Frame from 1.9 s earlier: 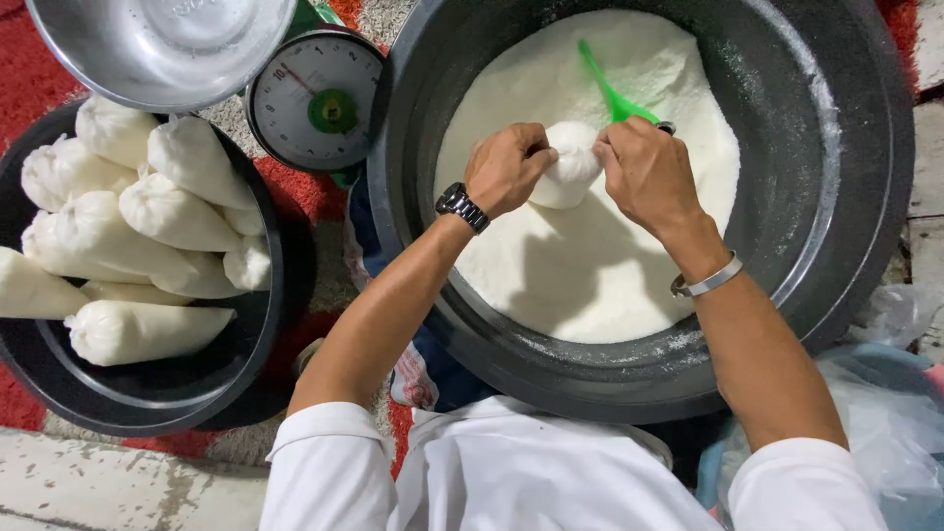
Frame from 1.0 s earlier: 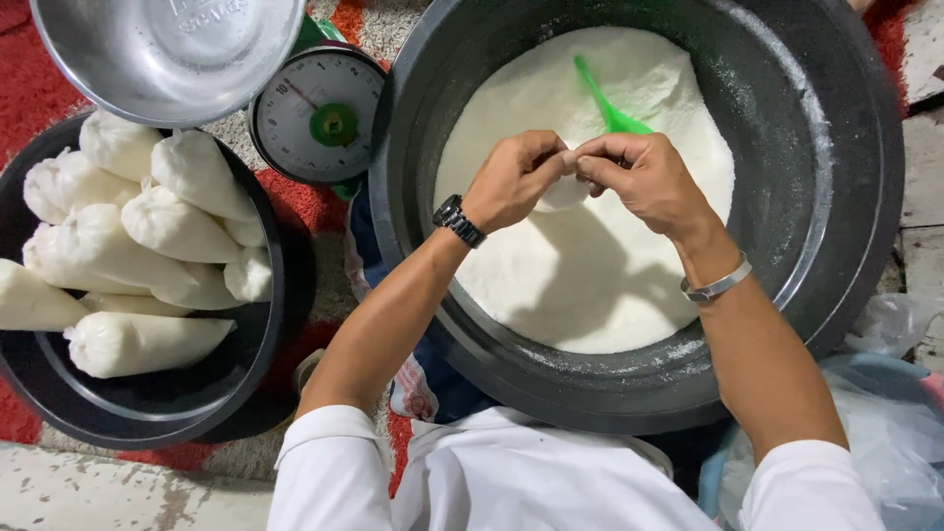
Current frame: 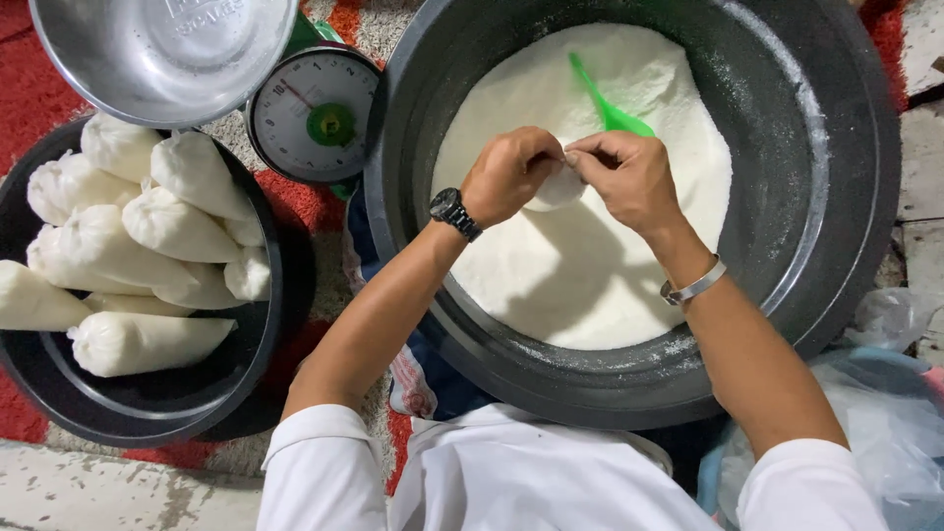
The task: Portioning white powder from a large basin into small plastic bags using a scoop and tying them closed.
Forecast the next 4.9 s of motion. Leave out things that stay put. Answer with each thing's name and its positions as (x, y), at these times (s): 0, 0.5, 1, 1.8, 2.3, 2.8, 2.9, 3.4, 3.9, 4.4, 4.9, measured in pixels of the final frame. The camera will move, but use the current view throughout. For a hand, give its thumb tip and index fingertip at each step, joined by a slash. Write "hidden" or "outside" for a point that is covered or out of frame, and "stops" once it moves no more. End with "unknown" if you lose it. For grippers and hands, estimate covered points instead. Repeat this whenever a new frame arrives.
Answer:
filled plastic bag of white powder: (558, 181) (558, 188) (554, 183) (548, 182) (549, 178) (550, 173) (554, 171) (548, 159) (583, 115) (625, 108) (600, 121)
left hand: (548, 167)/(556, 162) (547, 167)/(556, 164) (555, 166)/(553, 159) (549, 174)/(543, 160) (536, 172)/(533, 173) (545, 188)/(544, 144) (575, 205)/(561, 122) (539, 197)/(547, 126) (545, 120)/(549, 119) (534, 136)/(575, 154) (595, 198)/(528, 94)
right hand: (573, 160)/(567, 153) (571, 167)/(564, 170) (578, 156)/(573, 155) (569, 162)/(566, 164) (568, 160)/(566, 165) (570, 161)/(567, 167) (565, 164)/(561, 171) (559, 232)/(556, 132) (572, 143)/(589, 96) (638, 105)/(659, 56) (612, 118)/(615, 87)

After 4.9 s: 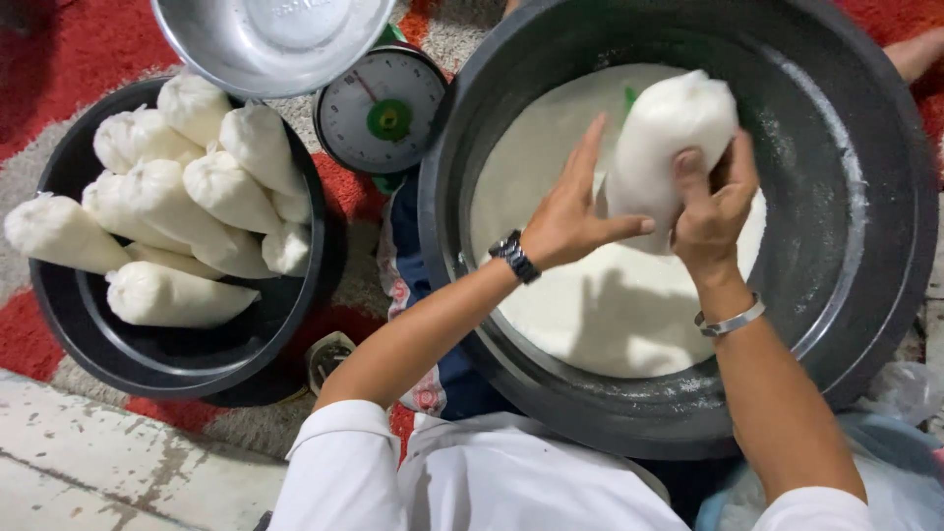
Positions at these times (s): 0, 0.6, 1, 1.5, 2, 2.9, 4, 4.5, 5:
filled plastic bag of white powder: (667, 155) (484, 112) (159, 232) (234, 275) stops
round metal scale pan: (273, 30) (273, 30) (273, 30) (273, 30) (271, 51) (647, 138) (599, 102) (321, 34) (280, 39)
left hand: (647, 226)/(600, 119) (504, 181)/(423, 71) (201, 250)/(85, 198) (232, 305)/(202, 270) (222, 66)/(235, 64) (538, 175)/(540, 122) (488, 140)/(482, 78) (253, 41)/(263, 31) (242, 60)/(224, 44)
right hand: (685, 152)/(690, 125) (645, 161)/(632, 132) (664, 151)/(657, 122) (687, 480)/(679, 460) (776, 443)/(723, 414) (640, 189)/(660, 138) (611, 234)/(616, 221) (612, 235)/(618, 221) (619, 233)/(624, 217)

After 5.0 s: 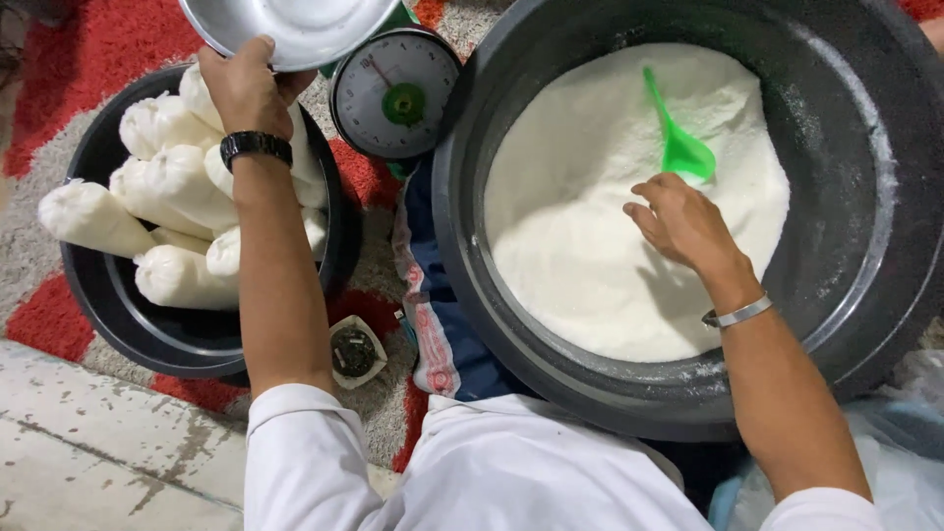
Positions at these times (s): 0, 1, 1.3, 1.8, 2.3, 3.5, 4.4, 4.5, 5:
round metal scale pan: (292, 21) (350, 18) stops
green plastic scoop: (681, 145) (681, 145) (681, 145) (681, 145) (681, 145) (681, 145) (681, 145) (684, 159) (804, 201)
clear plastic bag: hidden (866, 429) outside (794, 227) (687, 157) (648, 152) (640, 145) (643, 146) (657, 151)
left hand: (256, 42)/(238, 28) (485, 184)/(490, 172) (494, 216)/(502, 203) (749, 248)/(729, 163) (710, 89)/(681, 119) (614, 139)/(639, 128) (603, 149)/(631, 106) (607, 149)/(636, 109) (620, 161)/(644, 119)
right hand: (633, 210)/(637, 195) (802, 403)/(797, 396) outside (880, 136)/(852, 112) (737, 127)/(736, 116) (685, 149)/(679, 137) (679, 157)/(695, 114) (674, 168)/(678, 140) (818, 195)/(823, 196)

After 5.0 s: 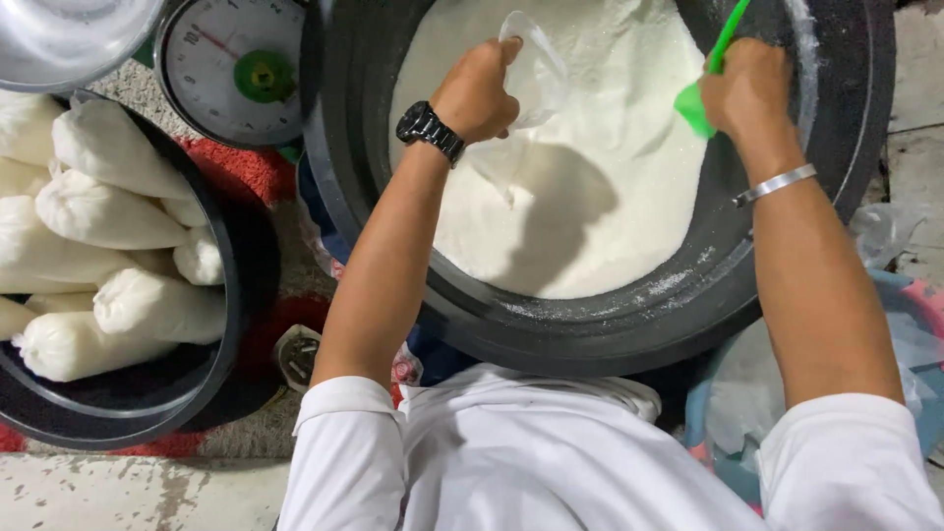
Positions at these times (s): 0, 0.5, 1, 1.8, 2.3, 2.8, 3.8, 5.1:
green plastic scoop: (699, 97) (631, 143) (580, 131) (550, 141) (566, 39) (556, 38) (548, 40) (548, 32)
clear plastic bag: (534, 81) (536, 75) (540, 71) (518, 66) (511, 60) stops
left hand: (496, 103)/(511, 47) (496, 88)/(513, 18) (502, 89)/(519, 31) (480, 84)/(493, 24) (484, 83)/(495, 30) (500, 84)/(510, 31) (501, 85)/(510, 20) (500, 84)/(508, 22)
right hand: (721, 79)/(726, 79) (614, 175)/(615, 165) (578, 129)/(577, 124) (578, 117)/(577, 111) outside (615, 12)/(616, 5) (600, 18)/(606, 8) (588, 20)/(599, 8)

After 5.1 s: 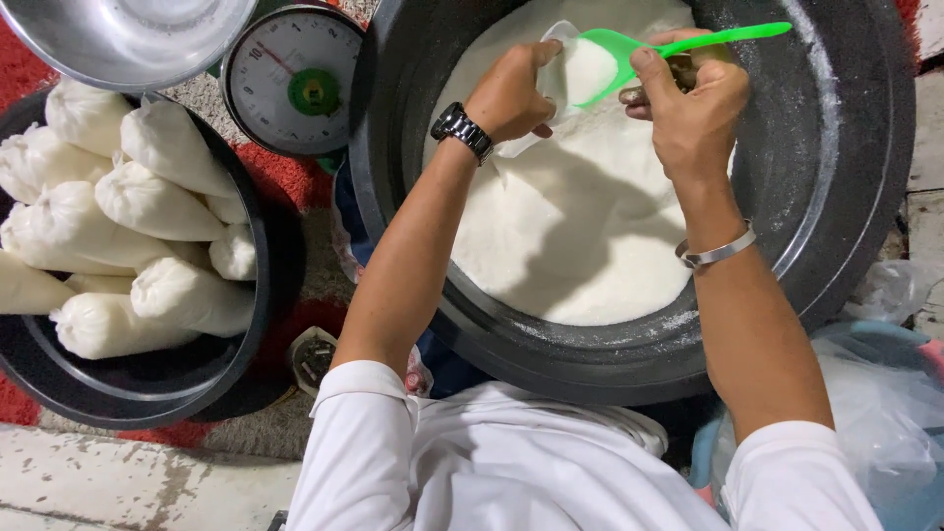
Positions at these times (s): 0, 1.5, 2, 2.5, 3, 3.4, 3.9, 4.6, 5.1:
green plastic scoop: (602, 65) (610, 171) (610, 171) (598, 168) (622, 148) (597, 154) (658, 109) (611, 65) (613, 63)
clear plastic bag: (552, 89) (571, 79) (569, 79) (571, 83) (577, 91) (573, 92) (572, 96) (548, 101) (553, 97)

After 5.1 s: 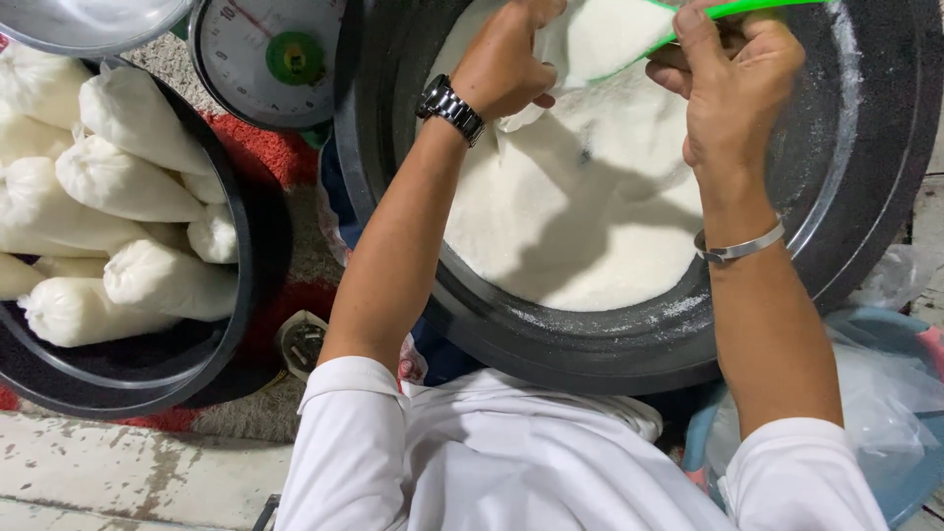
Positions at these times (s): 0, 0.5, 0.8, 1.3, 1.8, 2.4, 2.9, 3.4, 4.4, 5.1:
green plastic scoop: (622, 32) (619, 32) (618, 33) (615, 37) (617, 38) (617, 38) (615, 35) (615, 33) (677, 62) (582, 129)
clear plastic bag: (553, 71) (553, 74) (552, 73) (551, 73) (554, 71) (556, 72) (556, 72) (557, 69) (581, 65) (580, 73)
left hand: (543, 78)/(563, 13) (548, 77)/(565, 16) (545, 75)/(565, 10) (543, 76)/(563, 10) (541, 78)/(560, 10) (543, 78)/(559, 6) (541, 77)/(560, 7) (539, 77)/(559, 6) (537, 79)/(562, 15) (539, 73)/(536, 81)
right hand: (688, 10)/(692, 12) (683, 10)/(689, 9) (676, 8)/(683, 10) (676, 11)/(686, 13) (673, 12)/(682, 17) (671, 14)/(680, 19) (666, 14)/(676, 18) (655, 22)/(670, 17) (723, 33)/(728, 25) (568, 160)/(568, 164)

